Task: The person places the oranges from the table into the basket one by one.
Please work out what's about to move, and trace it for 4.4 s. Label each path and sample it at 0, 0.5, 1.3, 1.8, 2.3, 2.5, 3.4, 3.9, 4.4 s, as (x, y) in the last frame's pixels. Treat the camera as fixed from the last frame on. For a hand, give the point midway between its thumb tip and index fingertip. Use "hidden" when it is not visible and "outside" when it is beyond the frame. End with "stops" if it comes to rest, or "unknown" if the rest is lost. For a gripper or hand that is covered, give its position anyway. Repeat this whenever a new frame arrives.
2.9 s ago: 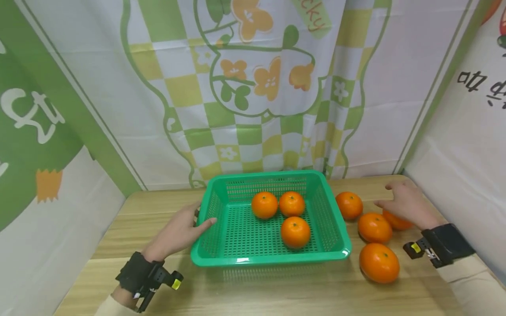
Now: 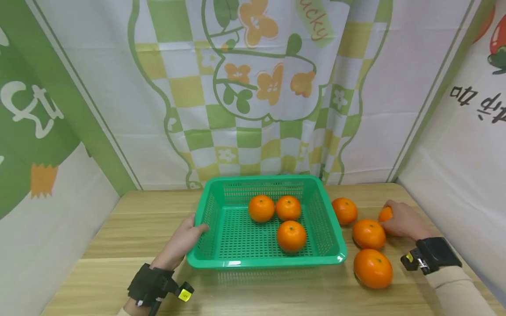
orange: (389, 215) (387, 212) (370, 190) (335, 185) (305, 191) (299, 193) (271, 200) (259, 212) (260, 224)
right hand: (372, 216) (370, 213) (348, 191) (315, 188) (286, 195) (281, 197) (254, 206) (246, 218) (246, 233)

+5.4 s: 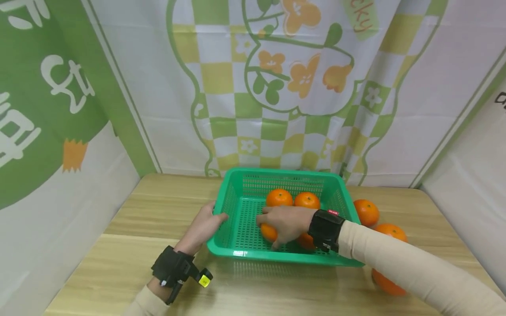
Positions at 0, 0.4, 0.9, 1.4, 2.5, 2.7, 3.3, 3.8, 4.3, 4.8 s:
orange: (270, 232) (272, 234) (273, 235) (276, 234) (283, 232) stops
right hand: (259, 238) (261, 240) (262, 240) (261, 238) (267, 227) (273, 222) (293, 210) (304, 206) (322, 203) (342, 197)

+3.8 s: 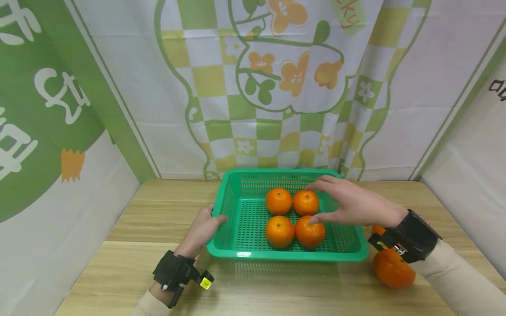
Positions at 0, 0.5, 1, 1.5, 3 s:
right hand: (299, 205) (318, 201) (337, 194) (355, 195) (368, 230)

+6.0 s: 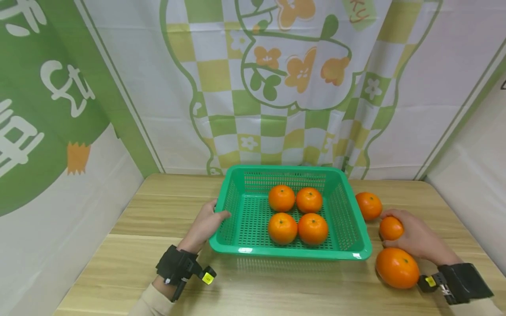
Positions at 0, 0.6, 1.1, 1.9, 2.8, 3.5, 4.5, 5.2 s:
orange: (392, 228) (399, 225) (402, 217) (401, 210) (392, 202) (372, 198) (343, 192) (323, 199)
right hand: (371, 230) (377, 226) (378, 218) (377, 210) (370, 204) (348, 204) (322, 196) (305, 203)

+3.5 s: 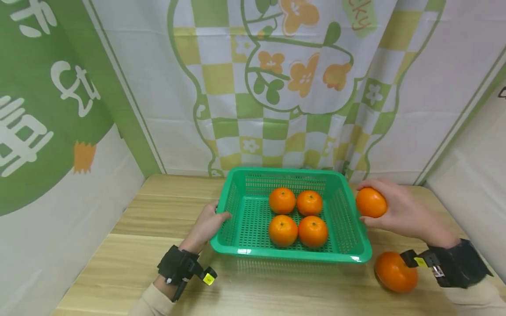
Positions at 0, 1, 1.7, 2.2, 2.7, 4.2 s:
orange: (372, 202) (343, 195) (323, 201) (310, 202) (301, 203) (276, 209)
right hand: (348, 207) (323, 199) (306, 205) (294, 205) (284, 206) (264, 214)

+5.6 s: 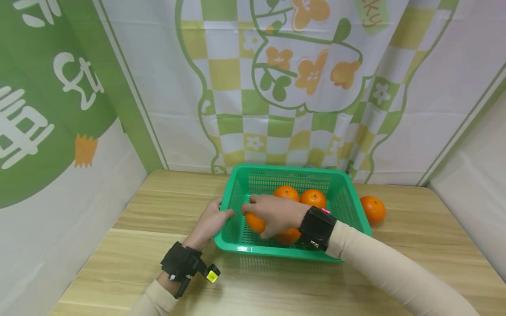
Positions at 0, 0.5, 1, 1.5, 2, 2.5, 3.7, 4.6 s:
orange: (256, 221) (252, 227) (251, 229) (250, 231) (250, 232) (251, 232) (255, 231) (255, 231)
right hand: (246, 225) (242, 231) (240, 232) (240, 233) (239, 234) (240, 234) (241, 232) (252, 213)

